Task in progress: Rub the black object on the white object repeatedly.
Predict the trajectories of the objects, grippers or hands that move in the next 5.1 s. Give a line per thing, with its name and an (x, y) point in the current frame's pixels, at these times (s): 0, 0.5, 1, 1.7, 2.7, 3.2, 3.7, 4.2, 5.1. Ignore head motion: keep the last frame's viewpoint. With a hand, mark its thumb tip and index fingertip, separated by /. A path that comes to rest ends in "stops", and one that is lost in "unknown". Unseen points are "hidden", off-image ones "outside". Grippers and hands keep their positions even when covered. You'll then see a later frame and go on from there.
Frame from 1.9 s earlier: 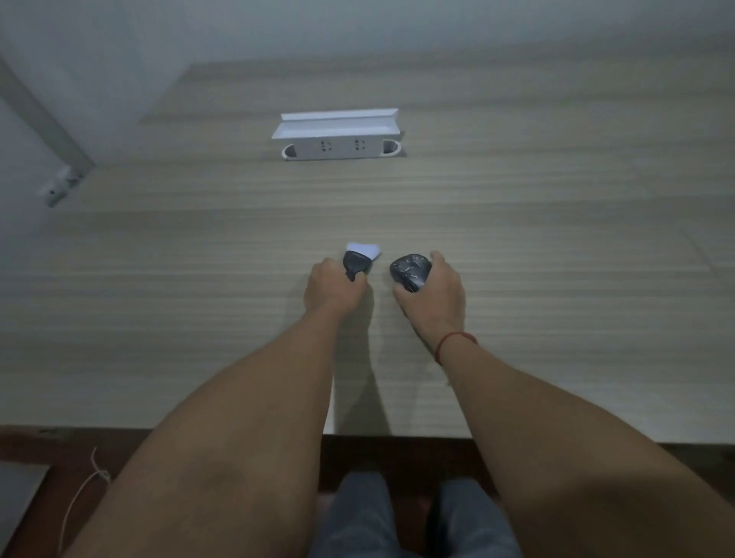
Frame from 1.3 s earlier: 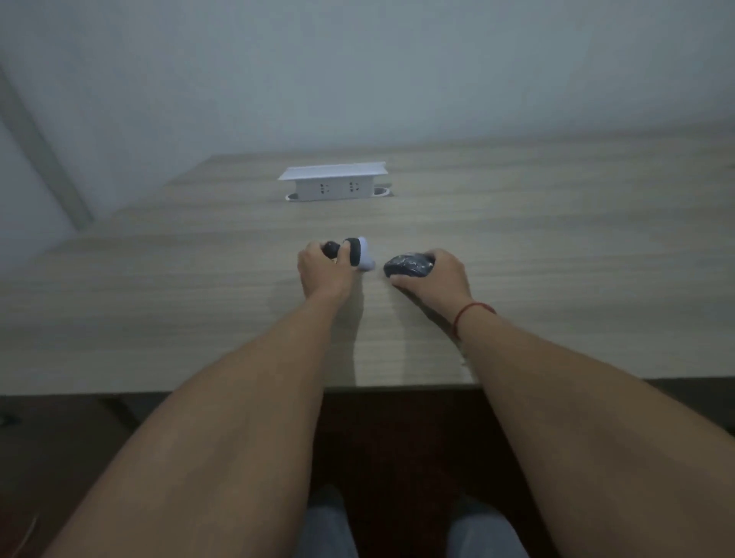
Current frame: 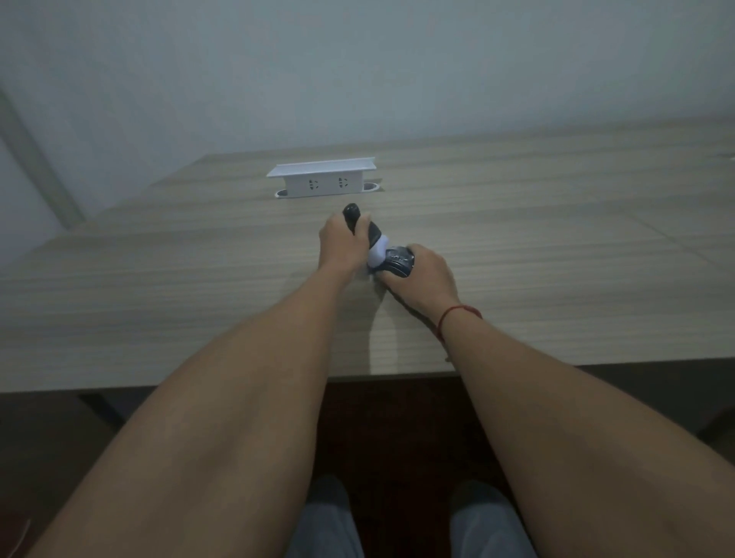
small black-handled brush with white bristles: (369, 234) (355, 248) (361, 235) (373, 228) (368, 237) (354, 244) (358, 240) (352, 233) (339, 244)
black computer mouse: (395, 261) (392, 262) (390, 259) (392, 262) (394, 262) (390, 263) (385, 265) (383, 270) (392, 263)
left hand: (363, 214)/(352, 227) (353, 231)/(341, 236) (357, 213)/(350, 224) (371, 212)/(360, 217) (363, 218)/(354, 229) (348, 226)/(338, 235) (357, 218)/(344, 231) (352, 217)/(344, 228) (337, 224)/(329, 237)
right hand: (375, 274)/(397, 264) (379, 276)/(397, 262) (379, 272)/(397, 260) (381, 277)/(394, 262) (379, 276)/(395, 261) (375, 280)/(394, 256) (373, 283)/(386, 251) (378, 286)/(380, 256) (369, 257)/(424, 251)

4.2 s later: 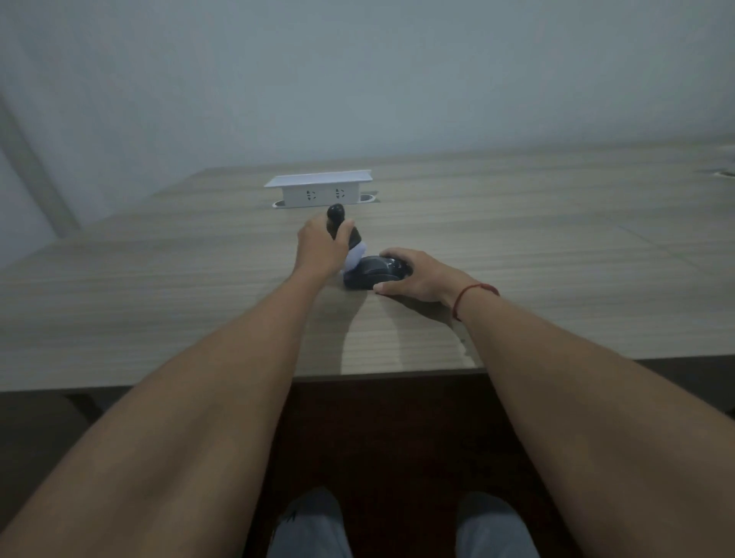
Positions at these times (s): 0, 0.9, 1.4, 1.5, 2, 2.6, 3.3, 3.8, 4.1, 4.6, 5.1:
small black-handled brush with white bristles: (348, 237) (335, 247) (338, 253) (347, 235) (333, 257) (333, 257) (343, 264) (338, 245) (335, 247) (326, 234) (335, 256)
black computer mouse: (378, 273) (387, 266) (375, 270) (376, 269) (376, 269) (378, 266) (378, 266) (376, 265) (377, 265) (367, 264) (365, 264)
left hand: (348, 220)/(340, 232) (333, 228)/(326, 241) (338, 235)/(330, 246) (342, 221)/(339, 235) (330, 241)/(325, 254) (328, 238)/(322, 254) (336, 244)/(326, 257) (335, 227)/(326, 239) (335, 228)/(323, 238) (324, 215)/(318, 228) (338, 239)/(328, 251)
right hand: (373, 288)/(375, 259) (365, 259)/(418, 255) (358, 273)/(381, 264) (357, 271)/(378, 264) (363, 258)/(378, 270) (372, 252)/(395, 256) (377, 248)/(396, 257) (379, 248)/(396, 257) (379, 249)/(395, 257) (344, 255)/(386, 258) (339, 271)/(373, 255)

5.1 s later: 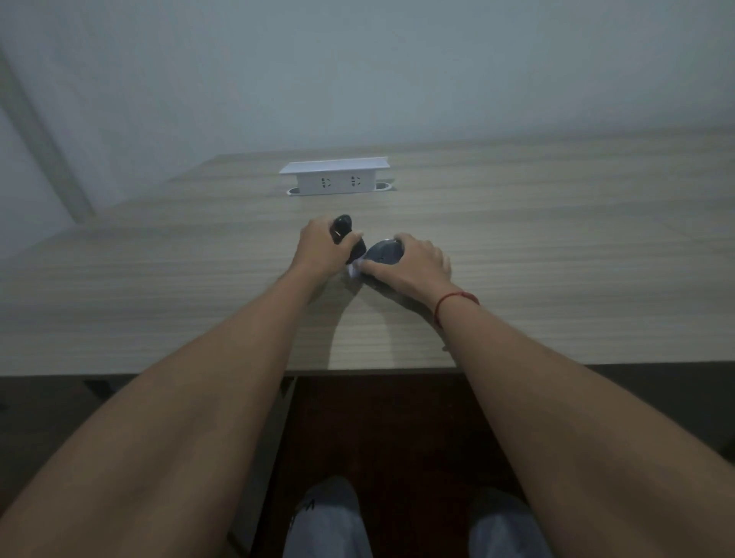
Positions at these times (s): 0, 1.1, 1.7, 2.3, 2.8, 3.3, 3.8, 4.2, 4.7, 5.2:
small black-handled brush with white bristles: (354, 246) (356, 235) (346, 236) (348, 236) (354, 239) (372, 229) (344, 240) (350, 225) (345, 235) (358, 220)
left hand: (358, 229)/(347, 241) (357, 214)/(349, 224) (348, 217)/(334, 223) (351, 216)/(336, 220) (366, 220)/(356, 222) (372, 207)/(359, 215) (345, 222)/(330, 228) (346, 202)/(343, 216) (340, 215)/(335, 226) (358, 200)/(352, 212)
right hand: (358, 262)/(392, 246) (377, 270)/(395, 252) (371, 274)/(390, 248) (370, 278)/(385, 246) (370, 281)/(392, 241) (372, 281)/(395, 241) (371, 266)/(393, 254) (372, 274)/(394, 246) stops

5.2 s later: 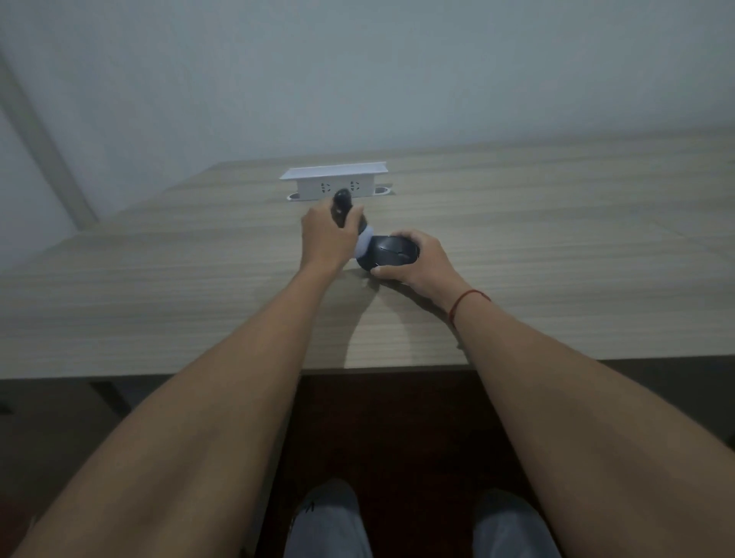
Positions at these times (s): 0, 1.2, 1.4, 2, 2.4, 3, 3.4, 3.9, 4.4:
small black-handled brush with white bristles: (356, 222) (359, 208) (364, 217) (395, 220) (361, 219) (333, 238) (341, 224) (353, 224) (372, 215)
left hand: (356, 203)/(351, 215) (355, 187)/(350, 200) (368, 198)/(358, 205) (403, 200)/(387, 209) (365, 202)/(357, 209) (333, 218)/(326, 228) (337, 205)/(335, 217) (352, 204)/(346, 217) (371, 199)/(366, 210)
right hand: (371, 274)/(389, 240) (371, 261)/(388, 234) (371, 264)/(389, 235) (371, 266)/(386, 246) (374, 265)/(390, 247) (381, 243)/(396, 253) (366, 259)/(385, 250) (377, 230)/(376, 236) (374, 260)/(383, 246)

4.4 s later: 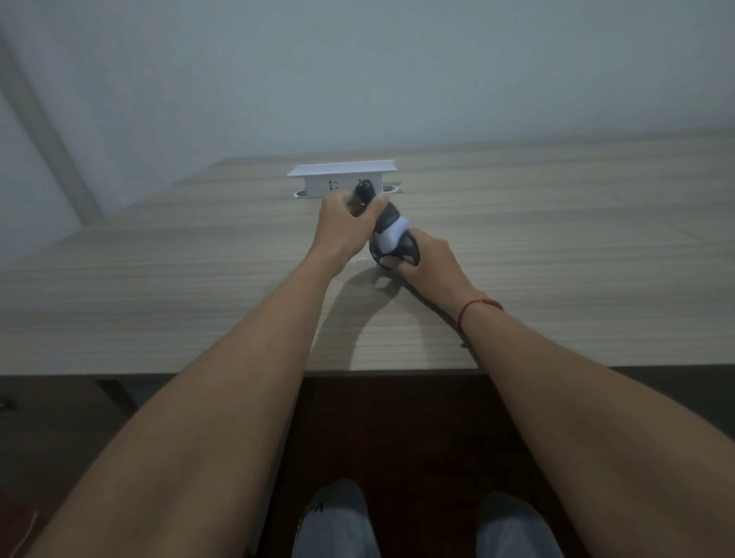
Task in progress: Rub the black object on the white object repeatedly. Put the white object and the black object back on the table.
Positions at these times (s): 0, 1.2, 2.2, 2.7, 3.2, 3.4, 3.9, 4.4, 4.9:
small black-handled brush with white bristles: (384, 214) (373, 224) (344, 241) (334, 244) (337, 239) (337, 235) (354, 231) (363, 232) (341, 245)
black computer mouse: (395, 250) (399, 250) (382, 260) (401, 265) (394, 265) (386, 263) (382, 267) (393, 268) (401, 266)
left hand: (383, 197)/(378, 208) (381, 207)/(368, 215) (349, 222)/(337, 236) (336, 223)/(326, 236) (336, 217)/(328, 226) (335, 212)/(330, 224) (352, 211)/(348, 226) (366, 212)/(358, 221) (342, 231)/(331, 237)
right hand: (385, 260)/(394, 245) (392, 264)/(396, 261) (376, 275)/(384, 240) (411, 259)/(386, 236) (383, 243)/(414, 255) (387, 250)/(394, 242) (376, 250)/(381, 248) (373, 262)/(405, 239) (387, 263)/(410, 243)

